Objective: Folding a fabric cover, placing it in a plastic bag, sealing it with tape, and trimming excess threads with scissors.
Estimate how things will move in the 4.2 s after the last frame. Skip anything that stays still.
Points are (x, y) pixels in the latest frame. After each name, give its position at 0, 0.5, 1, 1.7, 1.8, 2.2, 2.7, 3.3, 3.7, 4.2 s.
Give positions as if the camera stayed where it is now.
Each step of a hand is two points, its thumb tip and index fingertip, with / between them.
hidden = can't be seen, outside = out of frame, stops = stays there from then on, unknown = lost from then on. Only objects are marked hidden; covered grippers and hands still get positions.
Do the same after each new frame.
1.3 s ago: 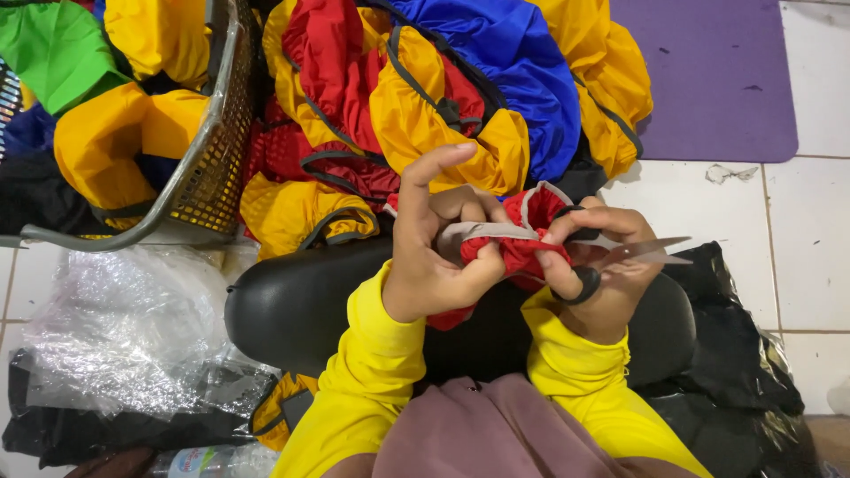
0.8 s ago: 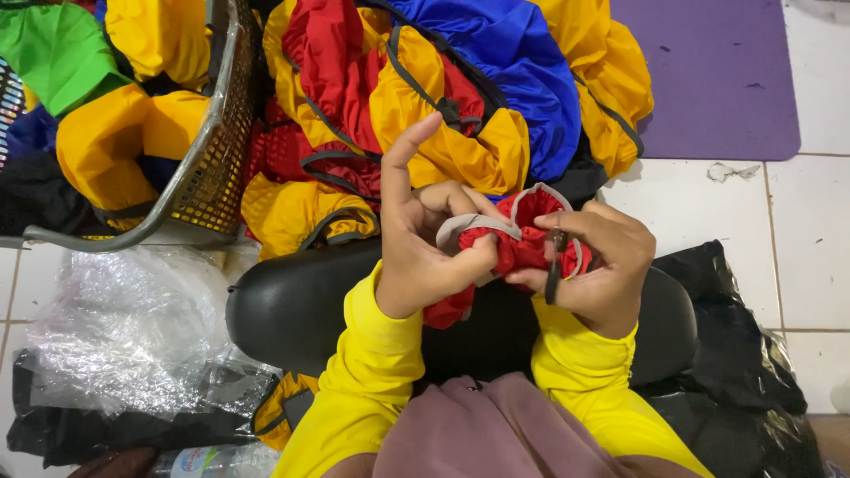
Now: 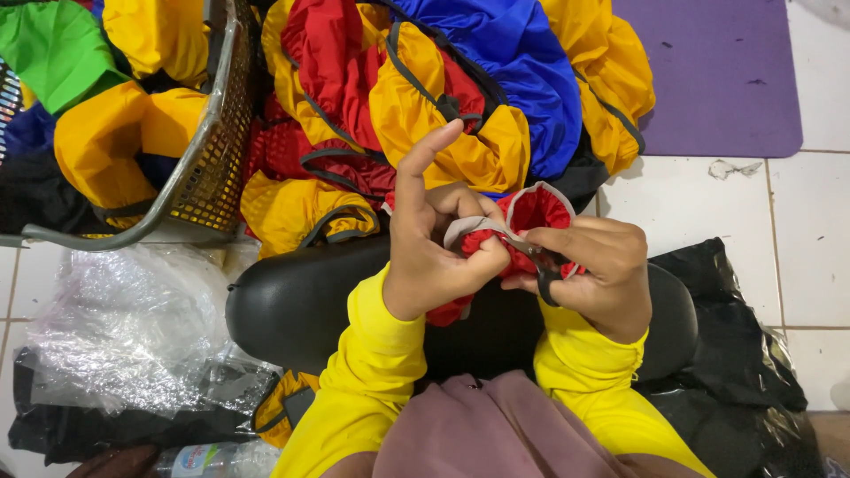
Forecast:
black-handled scissors: (538, 258) (537, 256) (537, 254) (537, 251) (537, 253) (535, 251) (616, 208) (576, 233) (584, 243) (615, 234)
left hand: (498, 225)/(458, 126) (498, 220)/(463, 125) (497, 222)/(465, 126) (495, 225)/(479, 130) (494, 226)/(479, 133) (500, 227)/(480, 132) (513, 245)/(483, 155) (512, 254)/(476, 150) (475, 224)/(424, 123) (549, 299)/(546, 231)
right hand: (497, 279)/(524, 244) (501, 277)/(523, 244) (510, 267)/(528, 241) (501, 280)/(530, 244) (500, 276)/(528, 244) (529, 255)/(530, 238) (593, 238)/(569, 193) (536, 276)/(536, 210) (547, 289)/(534, 239) (566, 252)/(575, 225)

